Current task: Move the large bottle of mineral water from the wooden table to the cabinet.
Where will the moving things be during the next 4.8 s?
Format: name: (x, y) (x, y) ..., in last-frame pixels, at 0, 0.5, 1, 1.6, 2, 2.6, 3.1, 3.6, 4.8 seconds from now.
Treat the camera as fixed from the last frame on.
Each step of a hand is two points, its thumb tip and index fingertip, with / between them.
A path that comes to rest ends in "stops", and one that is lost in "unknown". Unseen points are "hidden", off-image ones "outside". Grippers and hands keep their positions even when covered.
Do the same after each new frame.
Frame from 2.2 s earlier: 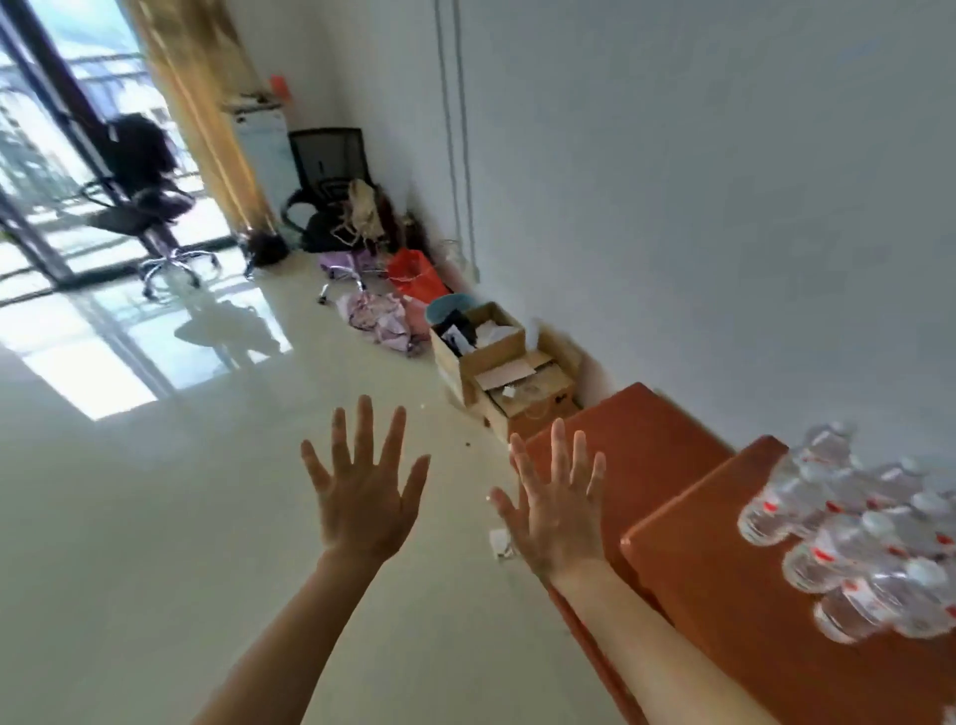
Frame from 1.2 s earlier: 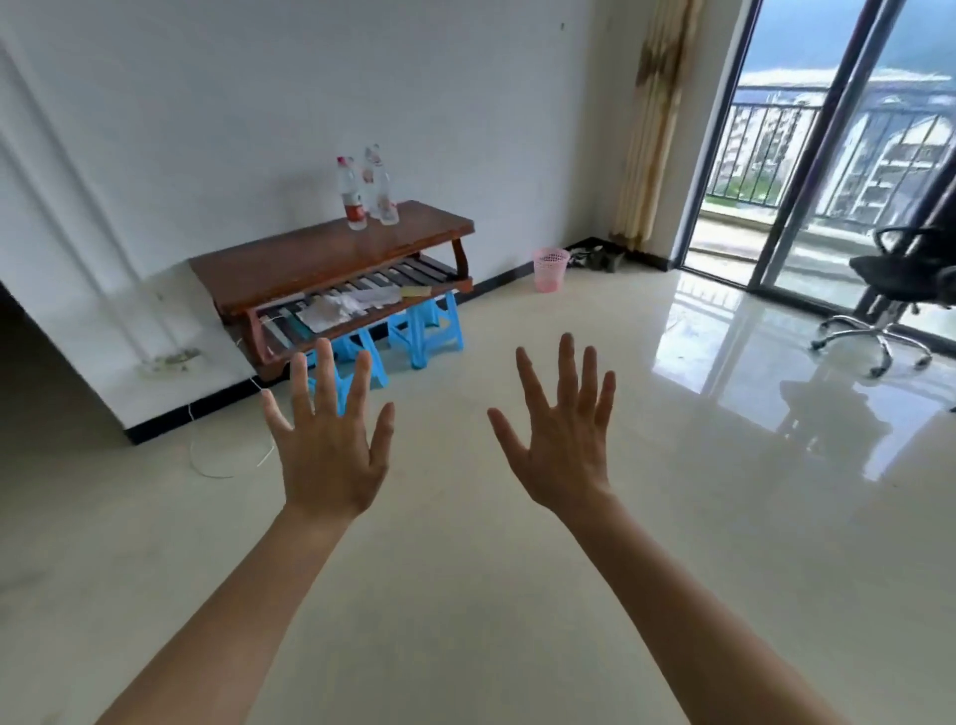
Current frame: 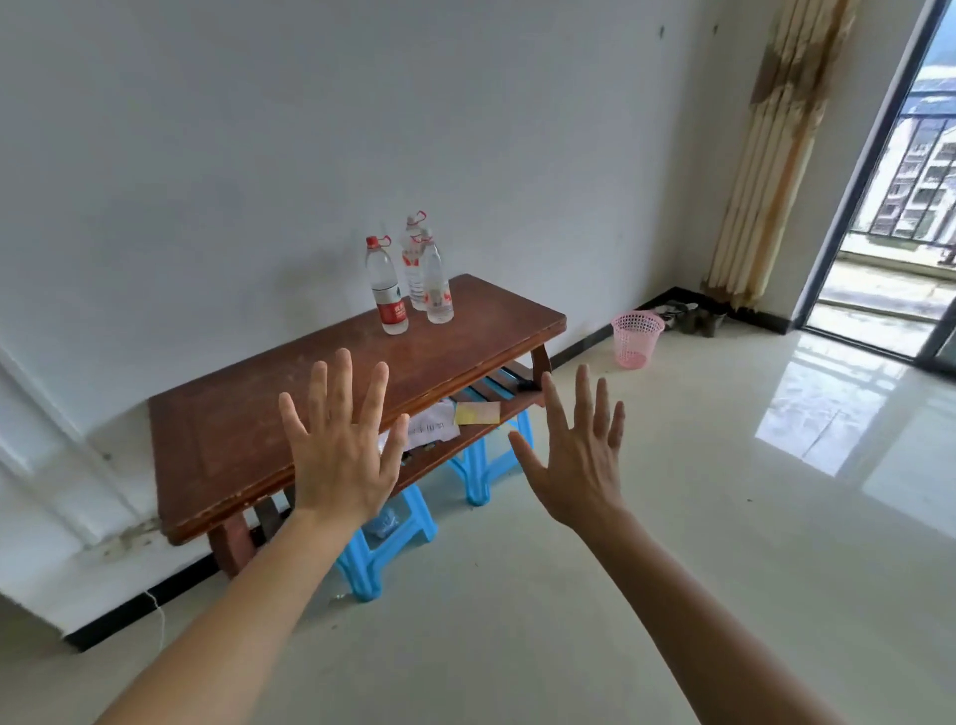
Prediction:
red-capped water bottle with red and white label: (385, 287) (385, 287) (385, 287) (390, 285) (342, 323) (355, 362) (354, 361) (363, 372) outside
left hand: (399, 420)/(376, 368) (384, 334)/(367, 309) (379, 267)/(368, 251) (394, 250)/(383, 240) (334, 278)/(311, 274) (327, 334)/(320, 345) (340, 331)/(319, 349) (359, 338)/(337, 358) (395, 630)/(328, 681)
right hand: (516, 432)/(548, 376) (447, 331)/(467, 294) (416, 280)/(435, 250) (394, 297)/(405, 273) (360, 312)/(361, 299) (356, 345)/(343, 329) (365, 347)/(340, 333) (377, 346)/(354, 338) (297, 594)/(249, 611)

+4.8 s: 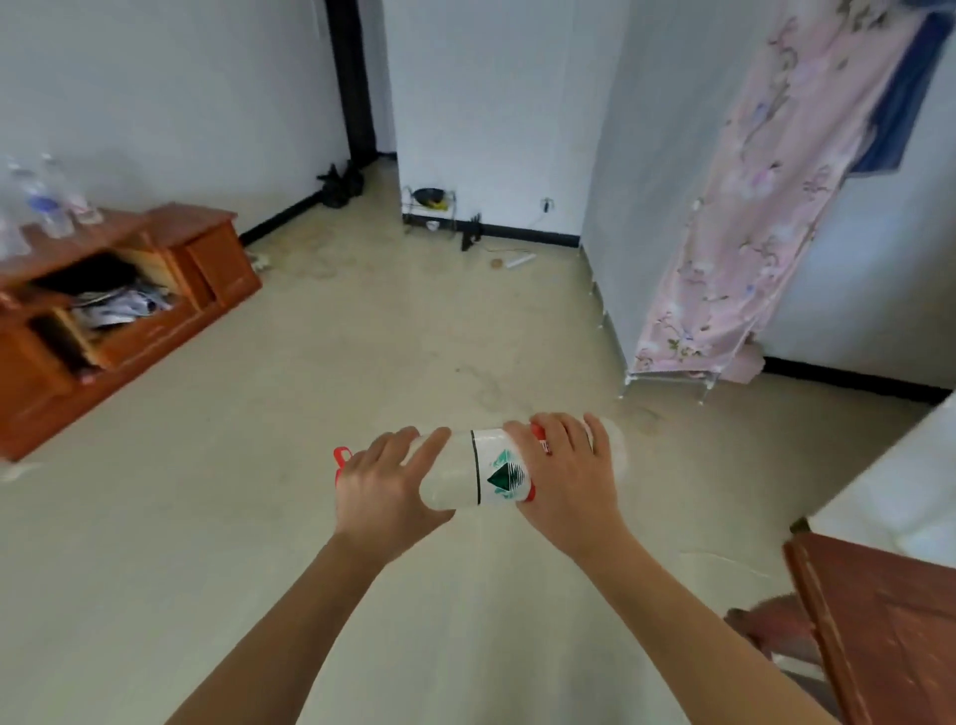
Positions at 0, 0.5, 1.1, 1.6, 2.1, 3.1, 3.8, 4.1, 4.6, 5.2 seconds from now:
red-capped water bottle with red and white label: (481, 466) (302, 353) (181, 266) (119, 218) (121, 174) (81, 158) (81, 177) (69, 175) (69, 179) (63, 159)
left hand: (439, 518)/(440, 447) (308, 393)/(273, 340) (190, 299)/(152, 272) (125, 244)/(92, 218) (126, 192)/(101, 169) (34, 153)/(31, 166) (55, 166)/(54, 164) (49, 158)/(45, 161) stops
right hand: (523, 477)/(518, 430) (343, 353)/(326, 325) (215, 275)/(196, 251) (147, 235)/(135, 206) (143, 191)/(136, 168) (105, 171)/(95, 155) (107, 200)/(101, 196) (83, 202)/(83, 198) (74, 203)/(82, 200) (94, 179)/(91, 178)

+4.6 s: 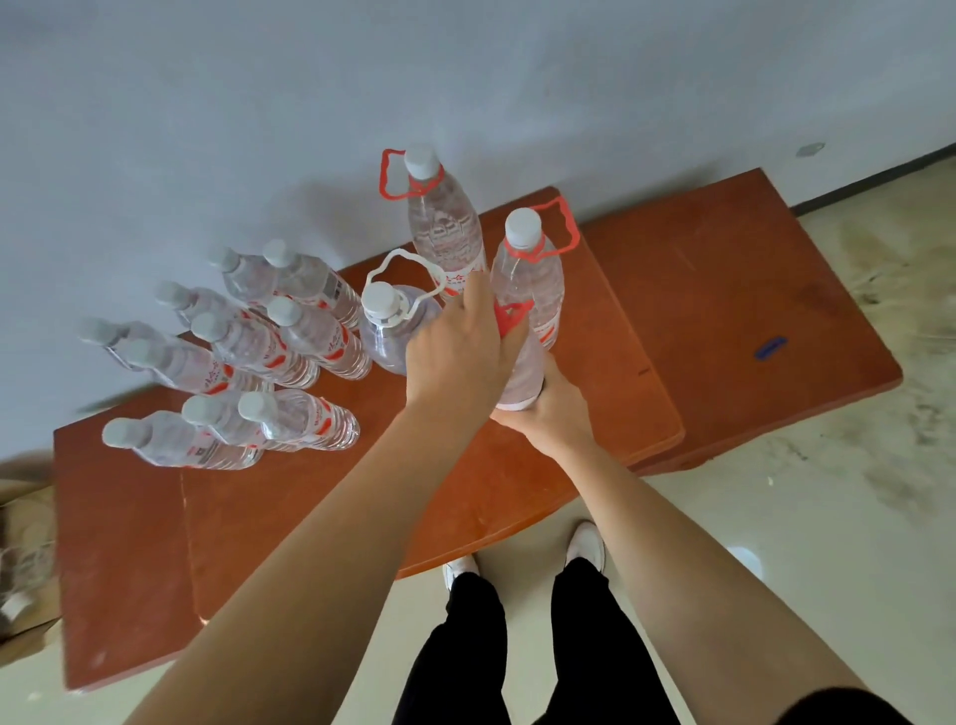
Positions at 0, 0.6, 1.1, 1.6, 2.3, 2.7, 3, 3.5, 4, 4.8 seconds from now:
red-capped water bottle with red and white label: (517, 366) (533, 397) (485, 400) hidden hidden hidden hidden hidden hidden hidden
left hand: (519, 302)/(475, 295) (529, 319)/(484, 321) (220, 604)/(142, 559) unknown
right hand: (489, 410)/(525, 350) (597, 405)/(595, 352) (460, 429)/(472, 342) unknown

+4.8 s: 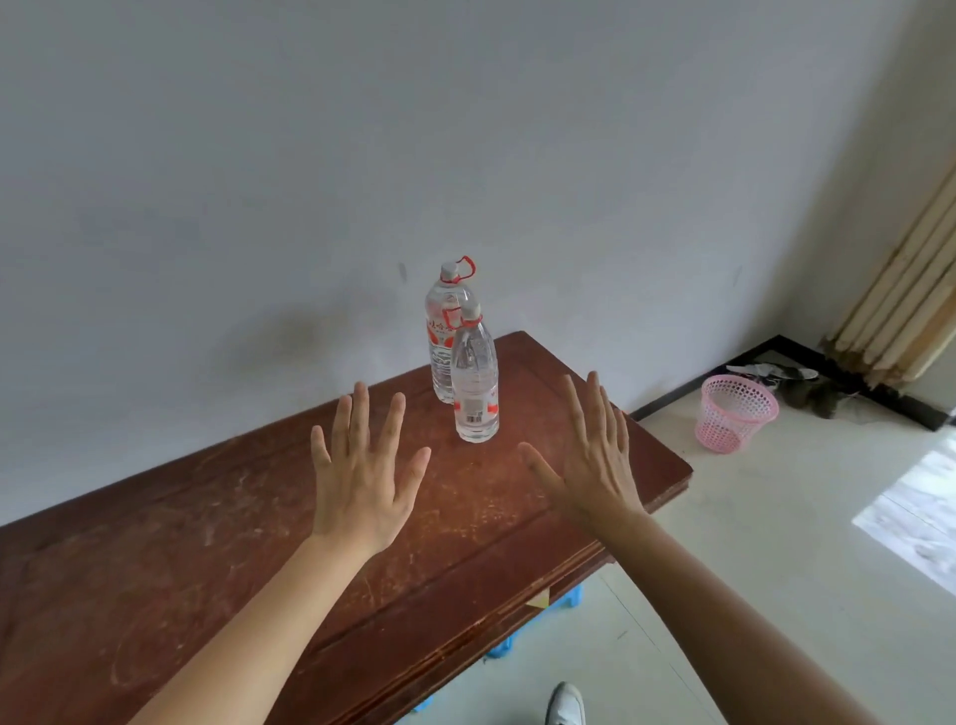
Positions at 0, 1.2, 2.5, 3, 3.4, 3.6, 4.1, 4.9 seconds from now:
medium white-capped Wahaha water bottle: (475, 378) (446, 388) (406, 498) (403, 528) outside outside hidden hidden
left hand: (422, 447)/(395, 395) (432, 339)/(413, 340) (409, 493)/(363, 485) (410, 513)/(358, 534) outside outside unknown
right hand: (525, 438)/(568, 374) (443, 413)/(462, 380) (430, 501)/(420, 451) (432, 518)/(394, 476) outside outside unknown

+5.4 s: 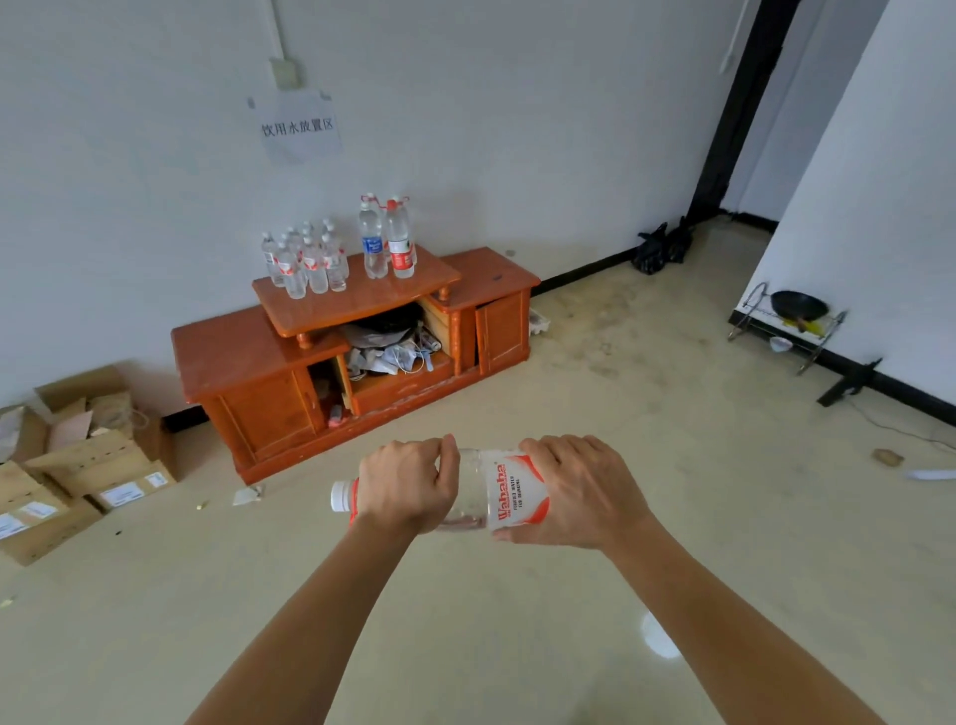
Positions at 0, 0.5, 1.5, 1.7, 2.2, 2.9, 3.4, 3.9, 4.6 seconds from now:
medium white-capped Wahaha water bottle: (472, 490) (458, 321) (367, 240) (362, 230) (333, 256) (311, 269) (307, 268) (307, 268) hidden
left hand: (445, 434)/(430, 481) (442, 278)/(432, 304) (337, 206)/(330, 231) (327, 203)/(327, 219) (316, 215)/(313, 223) (305, 233)/(300, 239) (278, 204)/(271, 218) (194, 256)/(181, 276) outside
right hand: (496, 531)/(535, 459) (478, 327)/(494, 301) (378, 237)/(393, 227) (372, 222)/(383, 218) (338, 264)/(348, 260) (305, 274)/(315, 270) (320, 218)/(321, 218) (234, 239)/(217, 237) outside

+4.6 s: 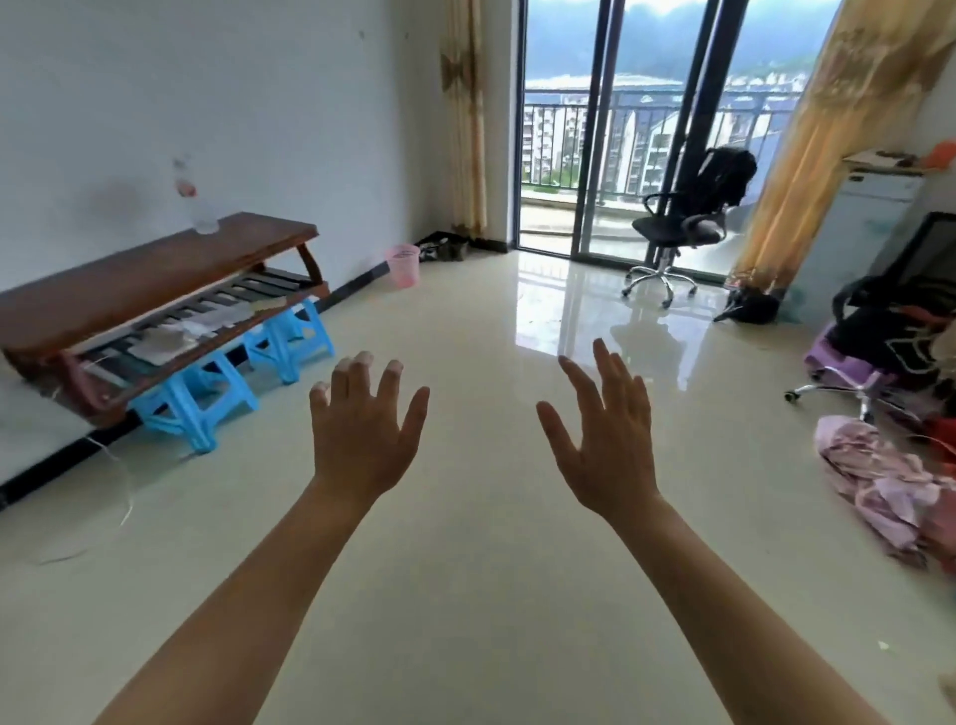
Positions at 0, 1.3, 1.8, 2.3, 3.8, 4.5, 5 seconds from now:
large white-capped Wahaha water bottle: (193, 196) (193, 196) (193, 196) (193, 196) (175, 222) (187, 231) (190, 232)
left hand: (417, 392)/(386, 374) (229, 203)/(212, 205) (232, 175)/(216, 173) (197, 183)/(182, 180) (181, 227)/(162, 218) (199, 236)/(175, 232) (201, 237)/(178, 234)
right hand: (547, 407)/(564, 361) (290, 197)/(296, 182) (273, 167)/(279, 156) (231, 174)/(235, 160) (200, 228)/(177, 218) (185, 217)/(193, 229) (190, 221)/(203, 229)

